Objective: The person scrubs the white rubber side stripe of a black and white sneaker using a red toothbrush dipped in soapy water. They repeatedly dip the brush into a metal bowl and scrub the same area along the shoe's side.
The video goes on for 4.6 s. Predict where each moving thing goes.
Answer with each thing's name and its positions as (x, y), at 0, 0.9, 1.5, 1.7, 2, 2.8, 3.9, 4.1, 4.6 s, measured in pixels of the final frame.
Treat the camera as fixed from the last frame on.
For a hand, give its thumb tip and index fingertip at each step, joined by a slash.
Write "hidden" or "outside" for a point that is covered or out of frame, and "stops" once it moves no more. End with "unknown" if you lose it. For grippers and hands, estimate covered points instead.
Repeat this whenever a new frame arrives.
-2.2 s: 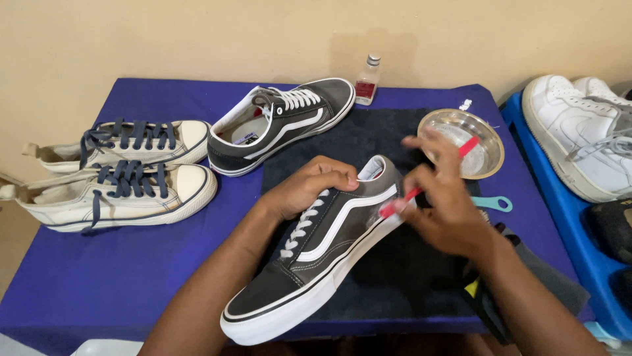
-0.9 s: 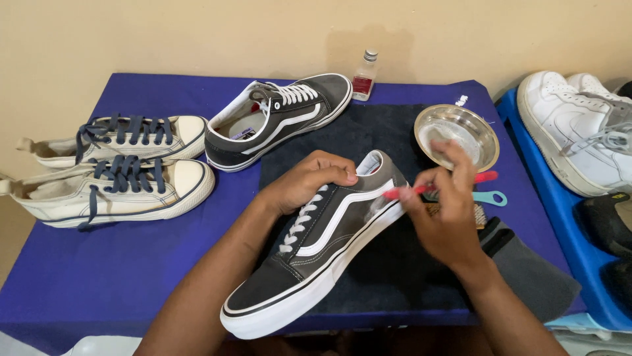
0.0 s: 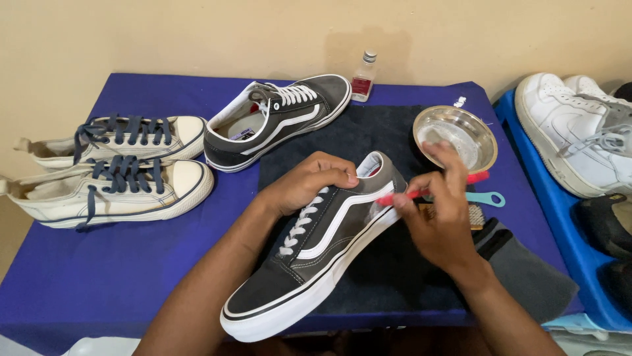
red toothbrush: (433, 189) (414, 198) (423, 196) (437, 193) (423, 198) (504, 167) (531, 174) (530, 178) (439, 193)
left hand: (356, 179)/(339, 192) (355, 179)/(342, 192) (357, 179)/(342, 191) (351, 173)/(356, 186) (351, 172)/(355, 186) (350, 169)/(348, 186) (355, 180)/(327, 189) (354, 179)/(327, 191) (348, 178)/(354, 189)
right hand: (397, 195)/(409, 194) (378, 211)/(395, 210) (384, 207)/(397, 208) (400, 193)/(416, 196) (385, 210)/(403, 211) (448, 171)/(467, 168) (480, 160)/(491, 160) (482, 162)/(491, 161) (412, 190)/(425, 199)

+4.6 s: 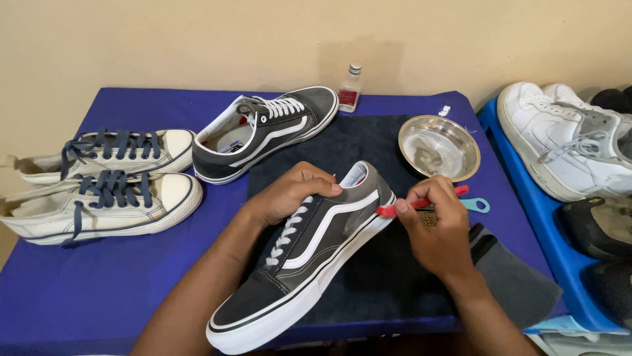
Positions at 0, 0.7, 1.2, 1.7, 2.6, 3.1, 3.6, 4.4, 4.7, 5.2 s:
red toothbrush: (423, 201) (418, 205) (404, 209) (397, 214) (423, 207) (430, 196) (422, 200) (397, 215) (409, 214) (403, 210)
left hand: (335, 188)/(341, 198) (333, 189)/(343, 196) (334, 189)/(343, 198) (344, 193)/(322, 204) (336, 189)/(343, 200) (337, 188)/(344, 199) (336, 188)/(344, 199) (346, 192)/(318, 202) (345, 191)/(312, 198) (346, 192)/(318, 204)
right hand: (397, 198)/(410, 207) (384, 204)/(398, 212) (360, 218)/(387, 222) (353, 229)/(369, 229) (388, 200)/(405, 209) (388, 192)/(407, 200) (372, 208)/(394, 213) (360, 215)/(370, 224) (371, 208)/(381, 220) (361, 207)/(372, 215)

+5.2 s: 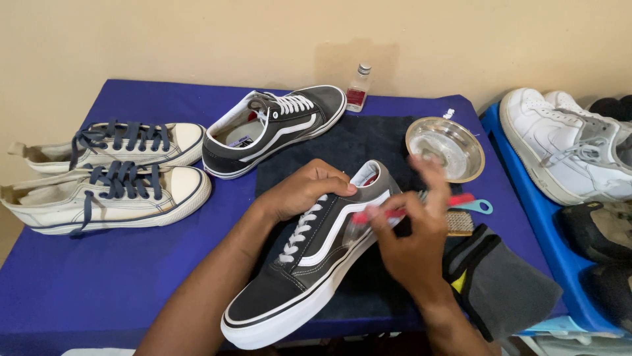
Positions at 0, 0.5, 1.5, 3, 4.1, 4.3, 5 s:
red toothbrush: (413, 209) (409, 206) (399, 216) (403, 210) (384, 250) (394, 245) (393, 249)
left hand: (356, 190)/(328, 200) (355, 190)/(329, 199) (357, 189)/(322, 192) (358, 191)/(327, 200) (361, 190)/(325, 196) (360, 189)/(335, 203) (356, 174)/(310, 182)
right hand: (372, 204)/(382, 213) (363, 207)/(377, 218) (355, 221)/(369, 232) (360, 212)/(373, 218) (339, 256)/(351, 266) (345, 246)/(359, 256) (359, 252)/(368, 257)

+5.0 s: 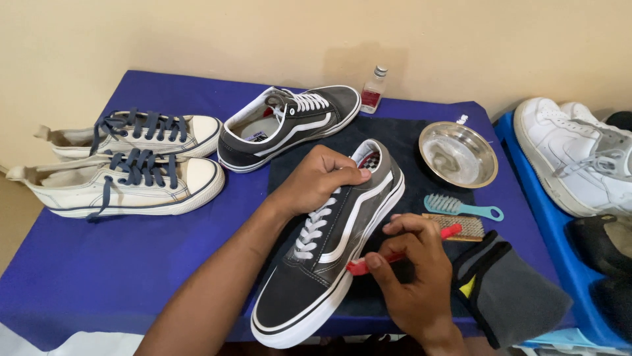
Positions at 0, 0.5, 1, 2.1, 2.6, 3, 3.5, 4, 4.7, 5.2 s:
red toothbrush: (405, 249) (401, 247) (411, 244) (450, 219) (518, 180) (515, 179) (518, 202) (521, 205) (391, 232) (389, 247)
left hand: (370, 173)/(325, 179) (380, 177)/(338, 189) (380, 177)/(342, 191) (364, 169)/(333, 186) (363, 174)/(338, 189) (365, 174)/(342, 190) (362, 178)/(333, 185) (361, 180)/(333, 185) (367, 180)/(333, 184) (368, 180)/(339, 189)
right hand: (371, 251)/(380, 257) (348, 258)/(366, 263) (353, 254)/(374, 258) (432, 206)/(432, 213) (480, 172)/(472, 167) (475, 171)/(472, 166) (482, 184)/(481, 177) (481, 183)/(485, 177) (358, 244)/(365, 246) (346, 255)/(358, 257)

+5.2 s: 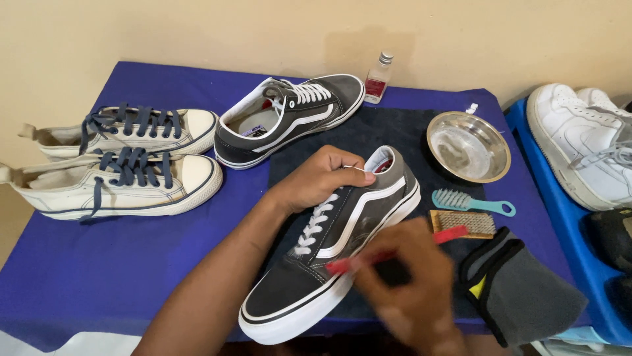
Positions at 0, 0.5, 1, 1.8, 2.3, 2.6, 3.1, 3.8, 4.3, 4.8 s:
red toothbrush: (397, 250) (395, 253) (396, 252) (405, 246) (400, 237) (401, 233) (410, 226) (414, 232) (411, 219) (432, 211)
right hand: (351, 258)/(364, 260) (345, 259)/(360, 258) (334, 253)/(351, 255) (354, 258)/(372, 258) (357, 249)/(378, 249) (366, 245)/(383, 244) (378, 226)/(398, 229) (382, 233)/(396, 235) (372, 222)/(386, 228) (390, 201)/(401, 205)

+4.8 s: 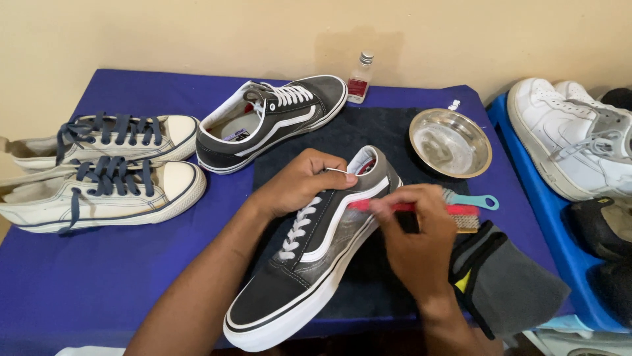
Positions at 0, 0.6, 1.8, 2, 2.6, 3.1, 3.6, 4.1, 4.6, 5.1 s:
red toothbrush: (414, 208) (405, 215) (426, 208) (439, 202) (406, 213) (415, 213) (420, 247) (424, 262) (420, 239) (419, 242)
right hand: (372, 200)/(383, 204) (369, 221)/(384, 214) (382, 212)/(394, 211) (404, 193)/(413, 193) (361, 214)/(368, 218) (378, 201)/(383, 204) (390, 245)/(376, 226) (376, 259)/(362, 244) (408, 260)/(394, 242) (449, 257)/(452, 229)

